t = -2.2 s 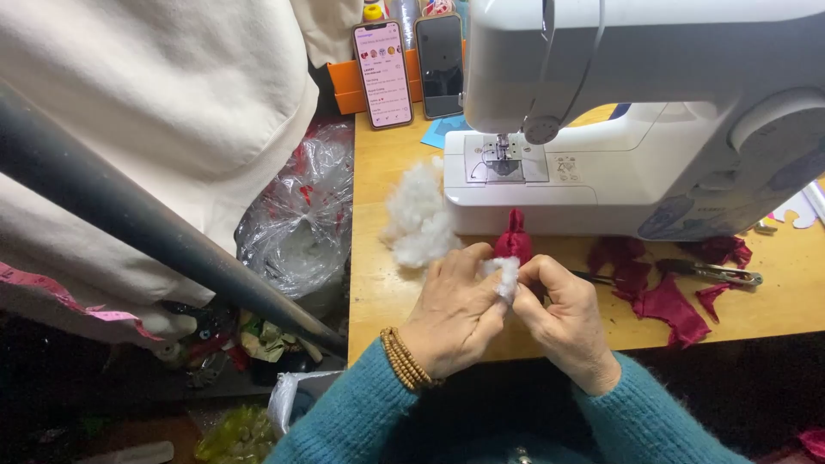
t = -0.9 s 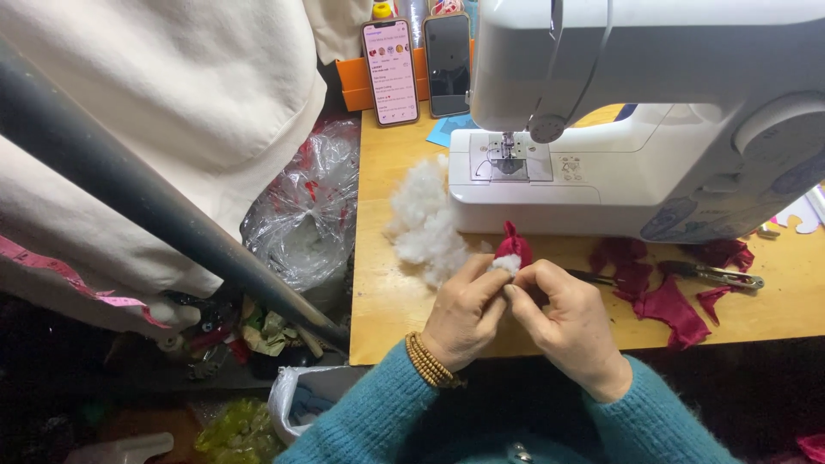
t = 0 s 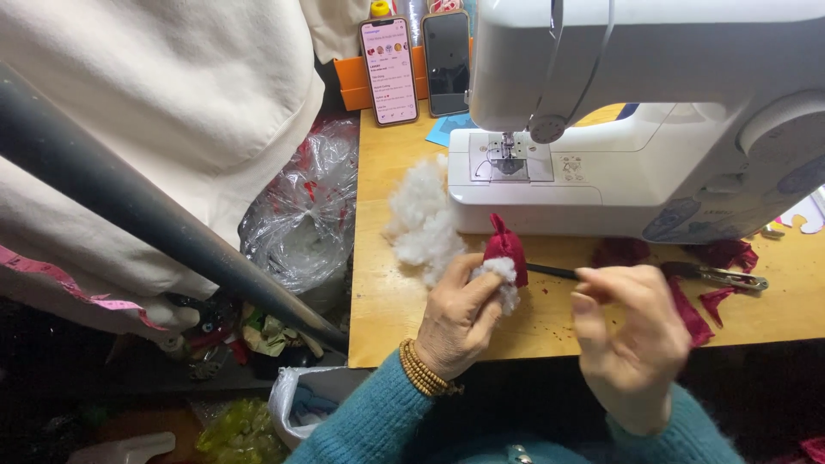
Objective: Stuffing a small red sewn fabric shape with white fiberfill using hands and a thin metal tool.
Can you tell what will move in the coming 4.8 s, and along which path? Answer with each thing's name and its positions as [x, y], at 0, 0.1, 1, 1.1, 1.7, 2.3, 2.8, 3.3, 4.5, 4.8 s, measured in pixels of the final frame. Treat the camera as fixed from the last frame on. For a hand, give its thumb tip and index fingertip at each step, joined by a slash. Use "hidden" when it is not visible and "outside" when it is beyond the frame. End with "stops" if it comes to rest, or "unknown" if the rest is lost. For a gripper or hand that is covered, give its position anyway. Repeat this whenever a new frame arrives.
small tuft of white fiberfill: [500, 277] [503, 279] [514, 319] [516, 325] [492, 331] [509, 325] [497, 325] [497, 321] [489, 325] [501, 317]
left hand: [497, 295]/[508, 272] [500, 296]/[512, 269] [511, 294]/[511, 269] [513, 287]/[508, 268] [503, 296]/[492, 283] [488, 286]/[493, 276] [512, 291]/[491, 267] [494, 285]/[501, 279] [499, 301]/[492, 284] [493, 277]/[475, 272]
right hand: [585, 299]/[589, 286] [536, 283]/[531, 281] [527, 271]/[532, 290] [520, 278]/[524, 287] [507, 297]/[499, 296] [518, 291]/[513, 294] [516, 293]/[513, 296] [512, 290]/[512, 295] [507, 294]/[505, 298] [496, 306]/[500, 305]

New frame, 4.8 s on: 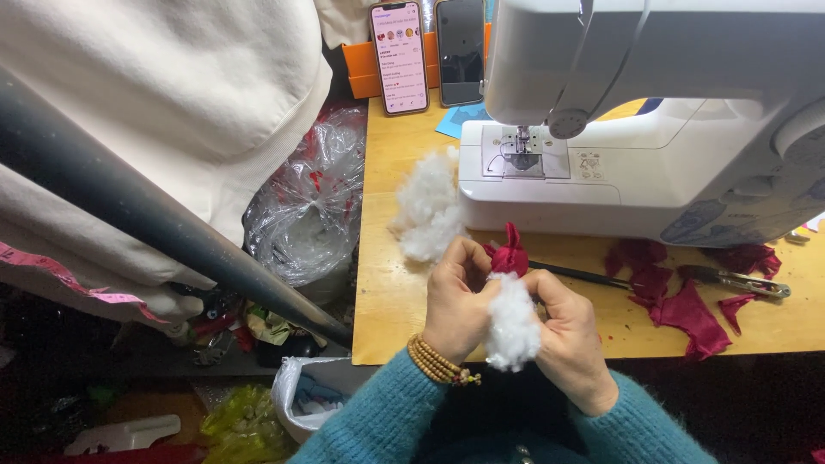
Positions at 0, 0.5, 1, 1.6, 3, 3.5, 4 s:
red sewn fabric shape: [509, 258] [530, 251] [521, 250] [522, 255] [522, 256] [515, 264] [524, 258]
small tuft of white fiberfill: [512, 322] [511, 317] [520, 312] [528, 331] [504, 300] [484, 306] [504, 304]
left hand: [503, 280]/[485, 274] [541, 339]/[523, 279] [519, 288]/[515, 278] [490, 303]/[521, 287] [507, 296]/[514, 313] [505, 290]/[489, 268] [524, 319]/[531, 284]
right hand: [506, 310]/[511, 309] [523, 294]/[522, 301] [520, 303]/[527, 301] [520, 300]/[528, 300] [511, 295]/[517, 306] [510, 307]/[511, 314] [509, 305]/[520, 311]

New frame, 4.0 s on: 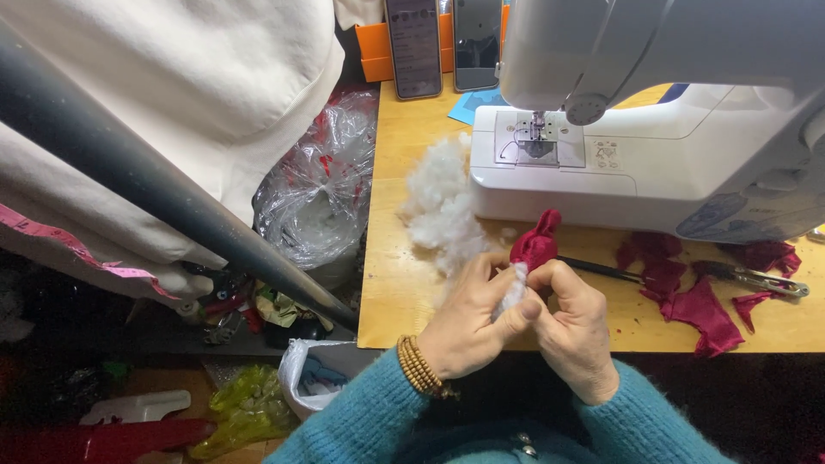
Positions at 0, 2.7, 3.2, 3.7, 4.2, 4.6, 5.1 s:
red sewn fabric shape: [534, 246] [505, 245] [520, 258] [520, 257] [512, 260] [513, 252] [520, 253]
small tuft of white fiberfill: [512, 291] [492, 281] [502, 293] [515, 293] [518, 318] [523, 318] [540, 316]
left hand: [532, 307]/[539, 273] [499, 270]/[486, 261] [517, 287]/[507, 279] [517, 283]/[510, 280] [525, 305]/[511, 279] [510, 294]/[509, 271] [496, 282]/[509, 280]

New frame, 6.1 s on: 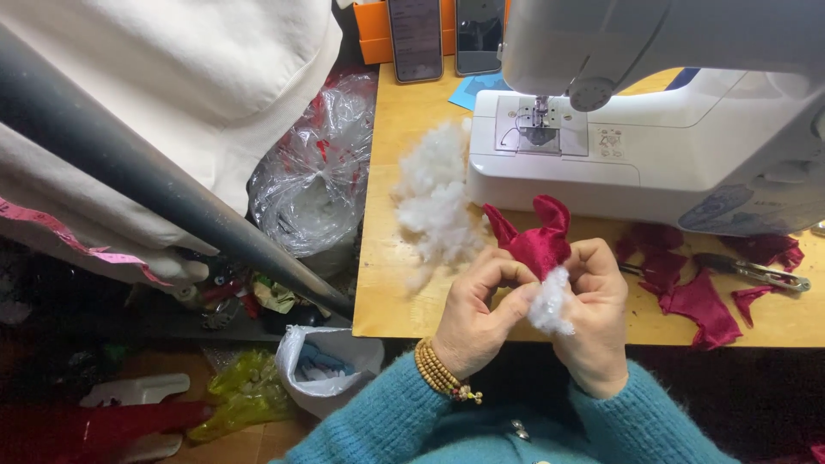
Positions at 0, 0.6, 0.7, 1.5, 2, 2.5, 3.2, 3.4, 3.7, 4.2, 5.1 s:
red sewn fabric shape: [535, 244] [516, 250] [517, 252] [539, 247] [517, 259] [558, 281] [534, 300] [548, 301] [553, 303] [547, 280] [531, 255]
small tuft of white fiberfill: [552, 303] [510, 300] [510, 303] [543, 288] [493, 282] [522, 261] [509, 270] [522, 271] [533, 276] [524, 261] [514, 233]
left hand: [538, 289]/[534, 291] [494, 275]/[483, 281] [496, 278]/[487, 278] [533, 297]/[532, 256] [505, 273]/[489, 269] [525, 293]/[512, 252] [513, 276]/[505, 269] [523, 299]/[531, 278] [535, 309]/[552, 283] [535, 296]/[540, 271] [515, 238]/[509, 230]
right hand: [534, 278]/[562, 275] [526, 299]/[514, 284] [515, 296]/[516, 285] [556, 287]/[554, 257] [528, 300]/[517, 279] [552, 268]/[550, 245] [535, 272]/[521, 295] [548, 268]/[518, 276] [551, 274]/[518, 251] [538, 241]/[514, 271] [538, 220]/[511, 225]

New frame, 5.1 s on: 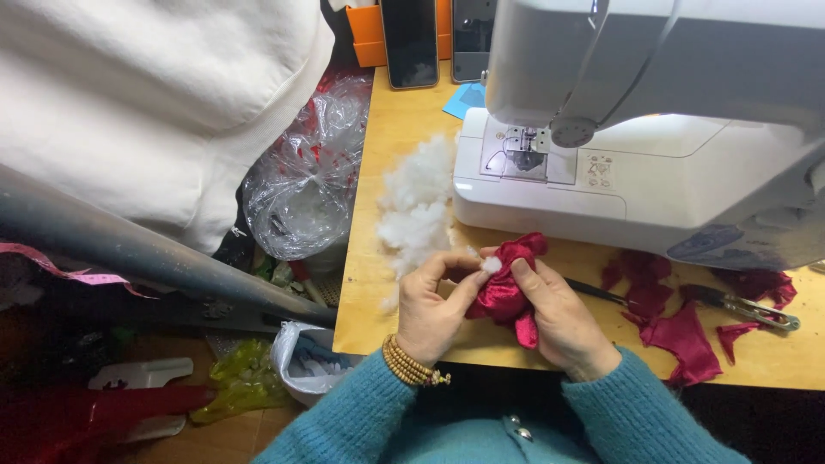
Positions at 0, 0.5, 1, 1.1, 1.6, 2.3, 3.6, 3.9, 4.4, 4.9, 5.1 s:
red sewn fabric shape: [507, 289] [510, 301] [502, 289] [494, 284] [483, 271] [500, 296] [489, 282] [479, 284] [491, 299] [484, 292] [489, 293]
left hand: [490, 272]/[484, 263] [529, 344]/[510, 316] [501, 308]/[495, 289] [492, 296]/[478, 283] [463, 270]/[462, 258] [486, 309]/[485, 304] [492, 333]/[508, 303] [485, 338]/[498, 316] [491, 319]/[502, 284] [475, 291]/[491, 278] [468, 281]/[497, 282]
right hand: [516, 253]/[491, 254] [518, 267]/[495, 283] [512, 254]/[498, 254] [520, 256]/[499, 265] [542, 301]/[542, 234] [487, 280]/[481, 272] [510, 288]/[473, 293] [475, 311]/[458, 296] [498, 303]/[478, 281] [484, 305]/[468, 302] [480, 310]/[470, 285]

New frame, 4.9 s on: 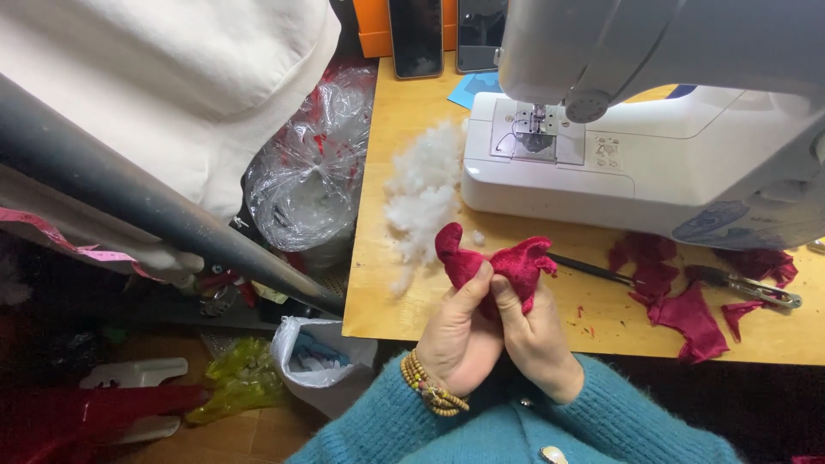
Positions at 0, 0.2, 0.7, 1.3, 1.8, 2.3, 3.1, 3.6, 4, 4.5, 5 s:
red sewn fabric shape: [496, 267] [501, 268] [495, 269] [510, 276] [513, 277] [507, 264] [505, 297] [508, 283] [510, 273] [501, 261] [496, 257]
left hand: [489, 265]/[503, 253] [481, 255]/[509, 257] [499, 311]/[485, 305] [492, 269]/[491, 257] [510, 304]/[513, 294] [513, 299]/[489, 284] [529, 330]/[522, 328] [524, 320]/[526, 313] [538, 304]/[532, 293] [518, 285]/[516, 280] [499, 280]/[521, 266]
right hand: [497, 279]/[479, 280] [492, 285]/[480, 263] [476, 283]/[471, 287] [518, 239]/[487, 266] [515, 228]/[481, 254] [495, 258]/[488, 263] [488, 244]/[500, 279] [492, 254]/[497, 270] [495, 240]/[500, 257] [548, 230]/[528, 218] [515, 267]/[505, 242]

